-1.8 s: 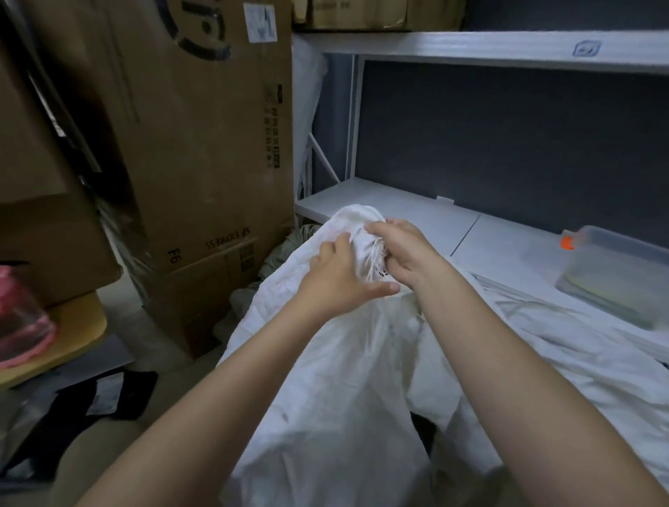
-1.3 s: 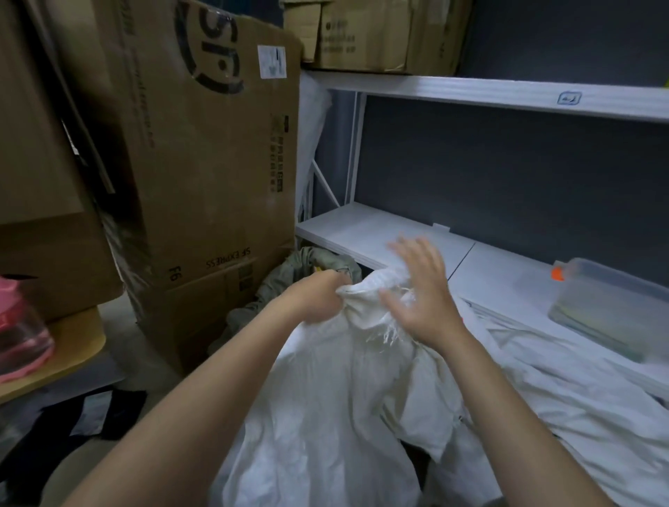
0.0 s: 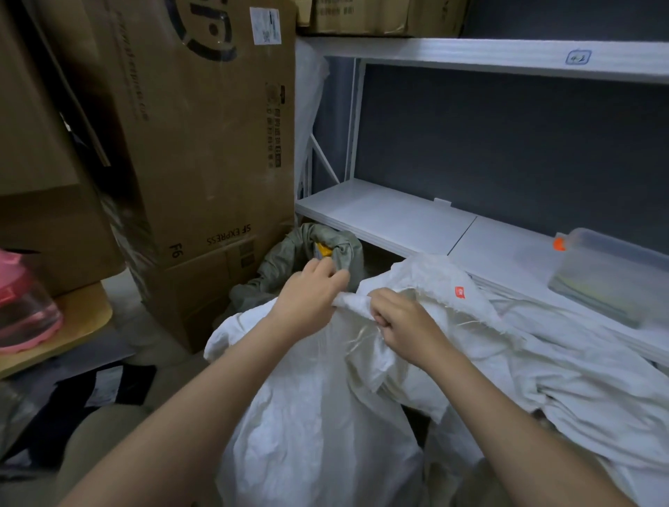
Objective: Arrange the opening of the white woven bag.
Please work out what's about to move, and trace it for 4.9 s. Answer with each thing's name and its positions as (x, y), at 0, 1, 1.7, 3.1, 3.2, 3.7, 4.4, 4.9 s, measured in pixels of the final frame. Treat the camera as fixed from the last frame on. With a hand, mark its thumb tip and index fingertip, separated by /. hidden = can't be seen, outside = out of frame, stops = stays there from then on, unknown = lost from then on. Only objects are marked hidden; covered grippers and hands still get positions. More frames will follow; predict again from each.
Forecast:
white woven bag with pink print: (319, 402) (321, 421) (319, 428) (325, 415) (326, 419) (326, 410) (322, 432) (324, 443)
left hand: (332, 292)/(339, 283) (331, 338)/(335, 310) (350, 371)/(360, 341) (304, 327)/(309, 359) (314, 313)/(327, 332) (312, 303)/(301, 313) (290, 387)/(295, 393) (341, 362)/(323, 338)
right hand: (389, 322)/(383, 321) (353, 323)/(353, 332) (358, 348)/(355, 342) (377, 333)/(367, 305) (373, 339)/(361, 312) (343, 317)/(337, 305) (343, 350)/(325, 349) (338, 374)/(334, 357)

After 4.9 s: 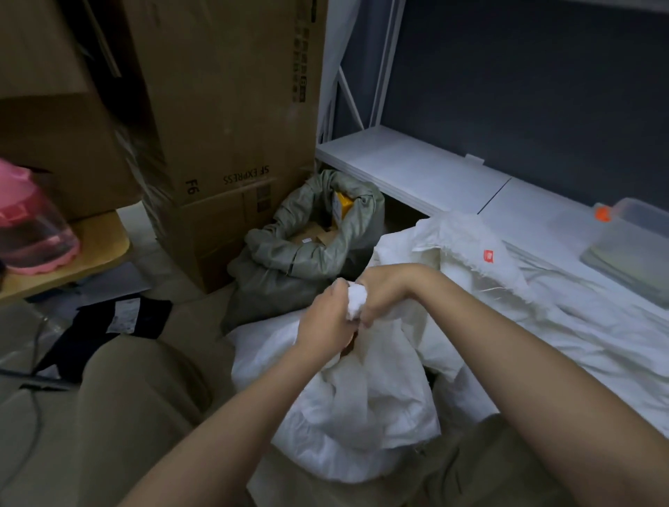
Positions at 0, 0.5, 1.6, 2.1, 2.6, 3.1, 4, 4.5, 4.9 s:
white woven bag with pink print: (343, 389) (337, 394) (340, 412) (346, 411) (340, 404) (335, 389) (339, 367) (349, 342) (359, 325)
left hand: (364, 314)/(346, 288) (357, 323)/(348, 304) (351, 340)/(350, 330) (335, 333)/(337, 323) (339, 312)/(323, 285) (345, 309)/(345, 274) (388, 286)/(405, 249) (395, 272)/(408, 240) (398, 262)/(416, 230)
right hand: (362, 326)/(359, 308) (356, 333)/(353, 323) (367, 348)/(357, 322) (375, 341)/(369, 318) (355, 334)/(354, 317) (360, 323)/(353, 313) (376, 297)/(371, 288) (393, 270)/(384, 263) (403, 249)/(390, 262)

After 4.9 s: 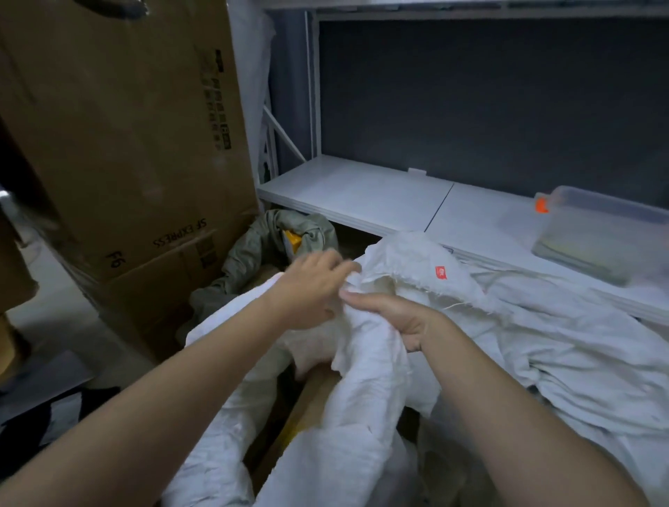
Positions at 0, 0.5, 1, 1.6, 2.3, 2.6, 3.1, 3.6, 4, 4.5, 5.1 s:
white woven bag with pink print: (301, 397) (309, 392) (309, 392) (313, 366) (304, 394) (296, 400) (290, 424) (295, 440) (294, 451) (292, 454) (289, 453)
left hand: (337, 310)/(350, 270) (363, 317)/(371, 277) (363, 307)/(366, 269) (357, 261)/(344, 222) (338, 308)/(340, 279) (365, 296)/(339, 256) (360, 330)/(332, 283) (355, 354)/(347, 321) (332, 353)/(340, 333) (317, 364)/(320, 352) (318, 357)/(311, 323)
right hand: (332, 300)/(324, 314) (354, 311)/(348, 299) (368, 303)/(357, 303) (365, 253)/(361, 266) (363, 276)/(348, 273) (358, 249)/(340, 260) (347, 282)/(327, 290) (350, 325)/(341, 321) (341, 343)/(331, 347) (340, 377)/(344, 318) (353, 342)/(311, 312)

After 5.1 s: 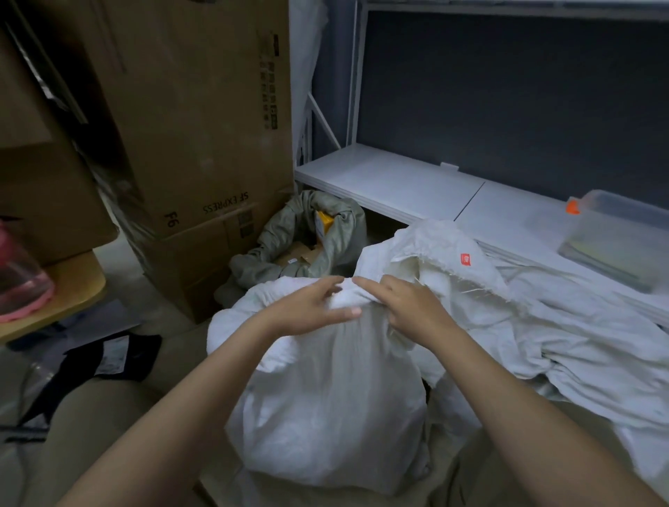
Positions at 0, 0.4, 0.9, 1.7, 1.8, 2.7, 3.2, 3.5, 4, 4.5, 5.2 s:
left hand: (356, 306)/(349, 282) (351, 320)/(342, 315) (341, 350)/(341, 340) (336, 344)/(335, 309) (337, 343)/(335, 328) (307, 338)/(261, 322) (313, 310)/(299, 306) (303, 298)/(297, 305) (329, 344)/(327, 337) (311, 361)/(312, 350) (300, 344)/(306, 339)
right hand: (384, 301)/(351, 271) (351, 325)/(357, 323) (353, 351)/(342, 337) (363, 334)/(337, 309) (361, 343)/(334, 314) (360, 346)/(363, 362) (344, 328)/(350, 313) (353, 329)/(341, 314) (326, 361)/(331, 348) (314, 365)/(325, 354) (285, 377)/(306, 338)

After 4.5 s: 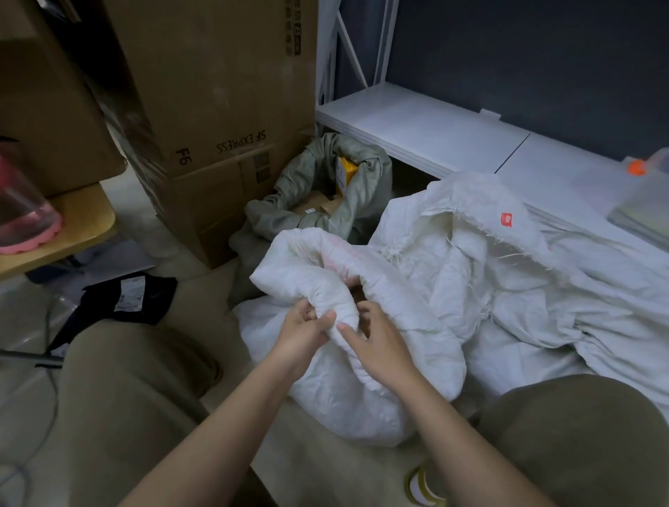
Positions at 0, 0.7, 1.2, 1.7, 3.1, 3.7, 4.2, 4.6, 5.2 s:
white woven bag with pink print: (353, 340) (350, 334) (354, 336) (357, 336) (337, 339) (344, 343) (352, 351) (349, 330) (358, 325)
left hand: (334, 316)/(335, 305) (324, 298)/(329, 293) (315, 273)/(308, 287) (312, 280)/(320, 277) (297, 281)/(295, 275) (279, 287)/(287, 282) (296, 292)/(304, 278) (305, 276)/(298, 252) (342, 251)/(340, 242)
right hand: (338, 320)/(349, 310) (308, 331)/(330, 292) (347, 303)/(334, 276) (313, 281)/(314, 283) (333, 272)/(329, 233) (337, 303)/(333, 285) (354, 302)/(355, 282) (327, 245)/(331, 233) (371, 249)/(364, 219)

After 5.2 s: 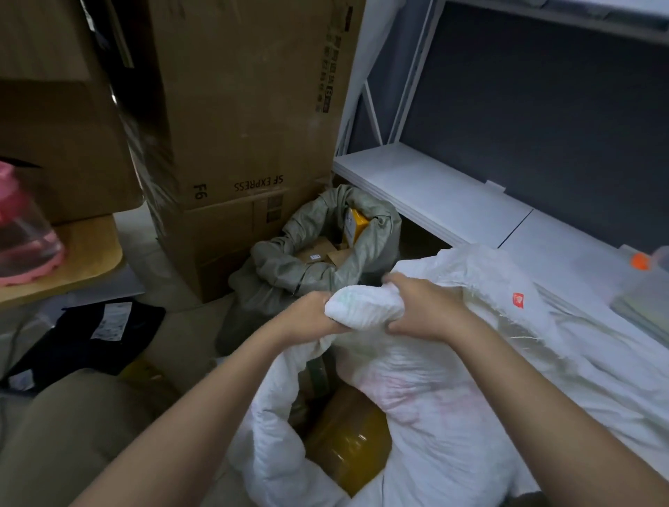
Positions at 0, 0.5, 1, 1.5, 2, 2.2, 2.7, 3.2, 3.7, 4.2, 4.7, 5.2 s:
white woven bag with pink print: (366, 408) (353, 418) (357, 452) (356, 453) (352, 443) (354, 442) (359, 421) (362, 406) (387, 397) (368, 406) (366, 420) (368, 437)
left hand: (357, 322)/(354, 310) (347, 349)/(341, 302) (359, 349)/(371, 292) (375, 376)/(395, 321) (391, 360)/(417, 315) (379, 309)/(380, 308) (406, 296)/(401, 293) (413, 295)/(420, 292) (484, 317)/(446, 291) (478, 374)/(450, 335) (456, 387)/(445, 387) (432, 351)/(434, 346)
right hand: (387, 324)/(382, 289) (350, 358)/(338, 353) (363, 361)/(358, 359) (385, 360)/(377, 362) (394, 349)/(382, 341) (397, 378)/(406, 358) (402, 364)/(411, 342) (418, 371)/(423, 357) (467, 286)/(452, 284) (450, 324)/(430, 330) (436, 361)/(419, 363) (438, 397)/(473, 337)

